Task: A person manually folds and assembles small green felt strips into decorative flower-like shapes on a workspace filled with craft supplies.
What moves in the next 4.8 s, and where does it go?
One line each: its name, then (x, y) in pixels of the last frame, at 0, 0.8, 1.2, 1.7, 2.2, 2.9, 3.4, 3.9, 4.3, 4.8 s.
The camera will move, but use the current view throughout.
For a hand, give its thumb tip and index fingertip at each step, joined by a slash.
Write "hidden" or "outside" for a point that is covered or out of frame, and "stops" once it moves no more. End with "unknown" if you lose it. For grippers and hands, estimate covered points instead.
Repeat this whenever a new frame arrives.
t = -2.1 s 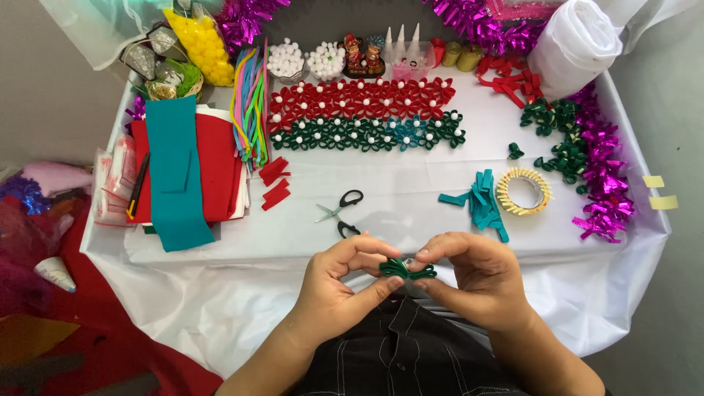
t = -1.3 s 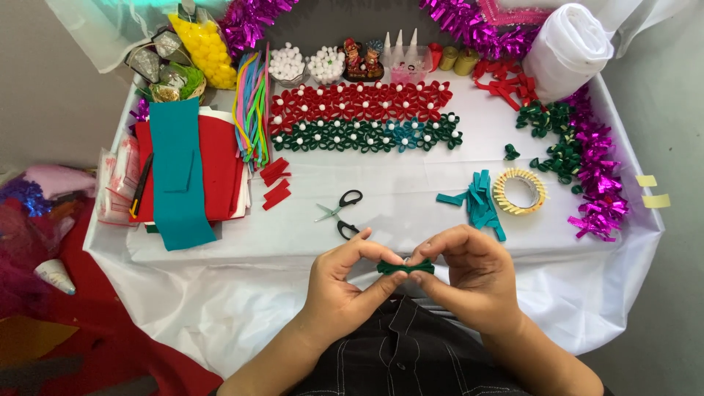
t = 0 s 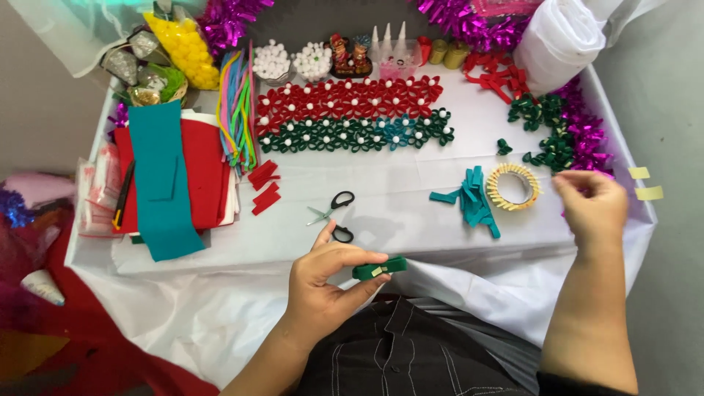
green felt flower: (380, 268) (379, 262) (373, 247) (378, 243) (377, 244) (388, 242) (387, 236) (389, 234) (386, 209) (388, 221)
left hand: (387, 277)/(381, 262) (384, 271)/(380, 255) (380, 256)/(376, 240) (383, 247)/(382, 236) (383, 247)/(383, 240) (388, 248)/(390, 238) (379, 256)/(376, 220) (369, 244)/(363, 228) (380, 221)/(381, 210) (375, 233)/(375, 224)
right hand: (556, 178)/(560, 176) (535, 193)/(537, 195) (517, 179)/(519, 182) (392, 248)/(393, 251) (391, 242)/(390, 246) (394, 243)/(418, 225) (403, 246)/(414, 239) (404, 245)/(415, 225) (397, 213)/(402, 206) (407, 227)/(403, 218)

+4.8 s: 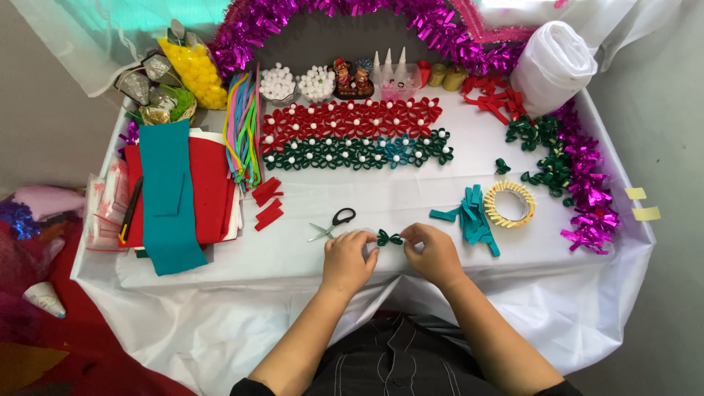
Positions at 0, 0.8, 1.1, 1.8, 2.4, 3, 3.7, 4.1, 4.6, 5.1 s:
black-handled scissors: (332, 230) (332, 230) (332, 230) (332, 230) (345, 225) (332, 234) stops
left hand: (376, 251)/(376, 241) (382, 242)/(381, 240) (381, 243)/(380, 239) (381, 240)/(382, 238) (354, 229)/(356, 220) (309, 228)/(308, 224) stops
right hand: (407, 245)/(404, 236) (396, 245)/(396, 239) (394, 244)/(395, 240) (392, 244)/(391, 242) (406, 237)/(398, 233) (402, 239)/(396, 235) (404, 240)/(401, 236) (396, 245)/(388, 238) (397, 245)/(394, 245) (395, 248)/(385, 229)

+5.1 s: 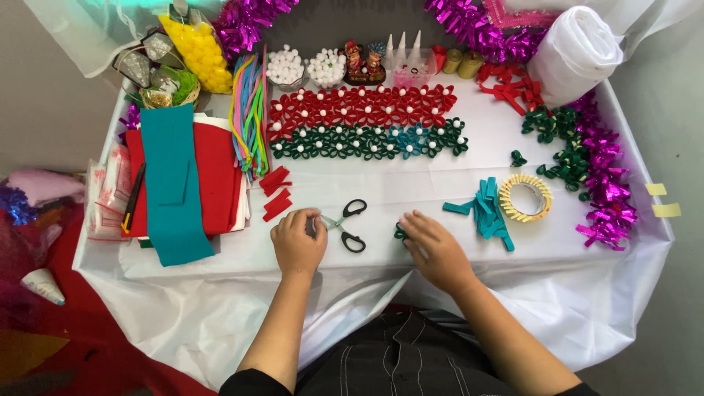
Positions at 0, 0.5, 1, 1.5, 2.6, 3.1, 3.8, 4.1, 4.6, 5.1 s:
white pom-pom: hidden hidden hidden hidden hidden (305, 22) (397, 227) (386, 223) (410, 238) (397, 226)
black-handled scissors: (341, 224) (341, 224) (341, 224) (341, 224) (341, 224) (341, 224) (341, 224) (334, 212) stops
left hand: (317, 219)/(317, 216) (315, 220)/(316, 215) (316, 222)/(313, 212) (301, 112)/(303, 112) (290, 61)/(298, 55) (307, 30)/(306, 24) (400, 231)/(399, 222) (386, 226)/(385, 219) (413, 244)/(412, 234) (401, 229)/(394, 225)
right hand: (408, 241)/(398, 222) (444, 221)/(443, 208) (447, 155)/(452, 151) (423, 188)/(422, 186) (413, 191)/(413, 191) (414, 189)/(415, 187) (425, 193)/(425, 188) (436, 227)/(436, 224) (426, 234)/(428, 224) (513, 195)/(519, 187)

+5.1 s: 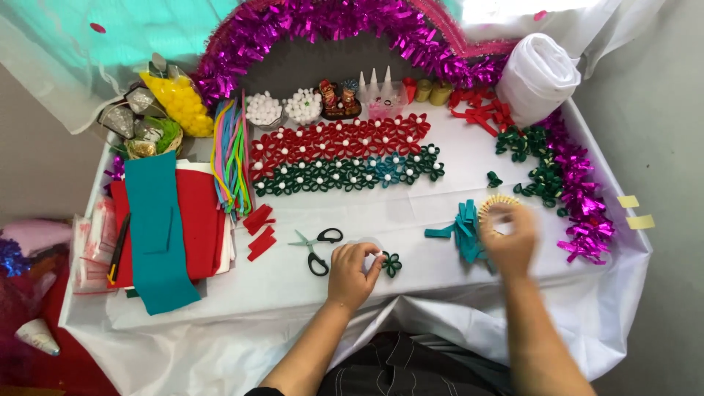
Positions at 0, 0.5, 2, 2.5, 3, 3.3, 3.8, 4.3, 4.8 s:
white pom-pom: (380, 254) (376, 250) (374, 267) (372, 269) (374, 274) stops
small piece of yellowish tape: hidden hidden (416, 274) (406, 282) (407, 287) (407, 289) stops
left hand: (383, 258)/(376, 253) (378, 255)/(372, 251) (411, 277)/(407, 272) (403, 286)/(396, 286) (406, 291)/(398, 292) (403, 292)/(398, 292) (399, 293)/(396, 291) (397, 296)/(393, 292) (404, 297)/(395, 298)
right hand: (488, 216)/(492, 209) (525, 214)/(529, 221) (421, 284)/(418, 276) (413, 292)/(408, 285) stops

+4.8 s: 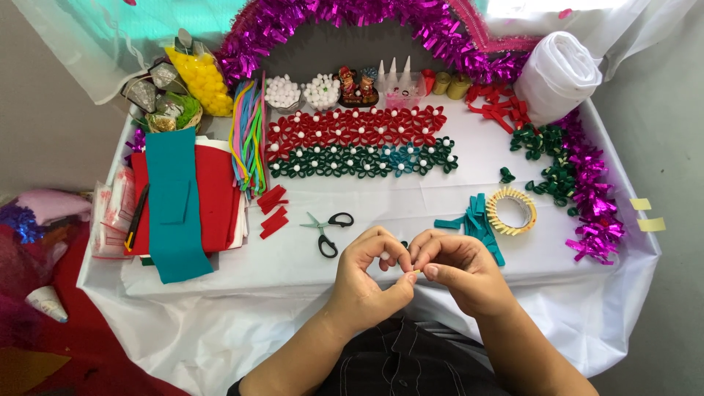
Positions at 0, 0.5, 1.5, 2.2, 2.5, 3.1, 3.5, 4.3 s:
white pom-pom: (385, 255) (386, 256) (389, 258) (415, 263) (416, 262) (418, 268) (422, 274) (433, 267)
small piece of yellowish tape: (416, 272) (418, 275) (425, 273) (419, 268) (419, 270) (419, 274) (419, 277) (433, 267)
left hand: (413, 276)/(405, 276) (413, 276)/(405, 278) (419, 283)/(415, 274) (420, 267)/(416, 257) (418, 269)/(409, 257) (413, 269)/(410, 266) (414, 274)/(415, 268) (416, 274)/(417, 252)
right hand: (423, 270)/(417, 270) (423, 271)/(417, 275) (427, 270)/(423, 272) (427, 266)/(425, 271) (427, 265)/(430, 271) (420, 270)/(461, 260) (421, 286)/(422, 260) (428, 276)/(434, 265)

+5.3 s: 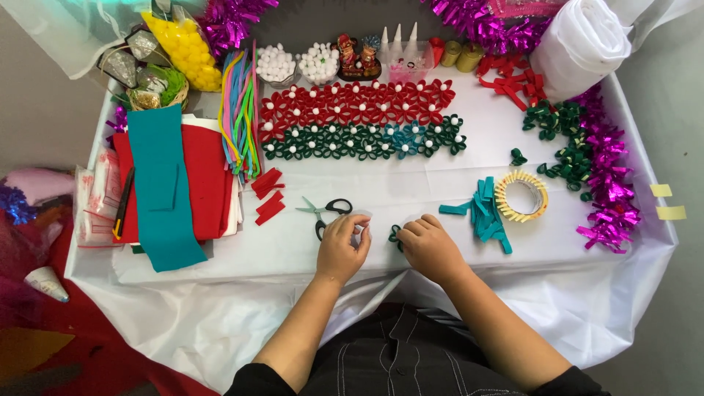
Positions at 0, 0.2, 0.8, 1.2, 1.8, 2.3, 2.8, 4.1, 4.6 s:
green felt flower: (398, 235) (400, 236) (400, 235) (400, 236) (397, 233) (398, 232) (414, 211) (446, 157) (447, 152)
white pom-pom: (405, 237) (401, 234) (400, 234) (400, 234) (398, 232) (398, 231) (416, 209) (447, 157) hidden
black-handled scissors: (321, 213) (321, 213) (321, 213) (321, 213) (321, 213) (321, 213) (302, 215) stops
left hand: (366, 229)/(369, 220) (365, 229)/(368, 221) (369, 232)/(371, 223) (402, 255)/(391, 226) (398, 252)/(390, 214) (355, 226)/(354, 208) (328, 225)/(329, 216) stops
right hand: (406, 239)/(402, 240) (409, 238)/(402, 233) (401, 238)/(401, 229) (407, 250)/(403, 226) (406, 247)/(404, 226) (404, 245)/(405, 237) (423, 225)/(422, 222) (441, 165)/(465, 153) (443, 153)/(461, 152)

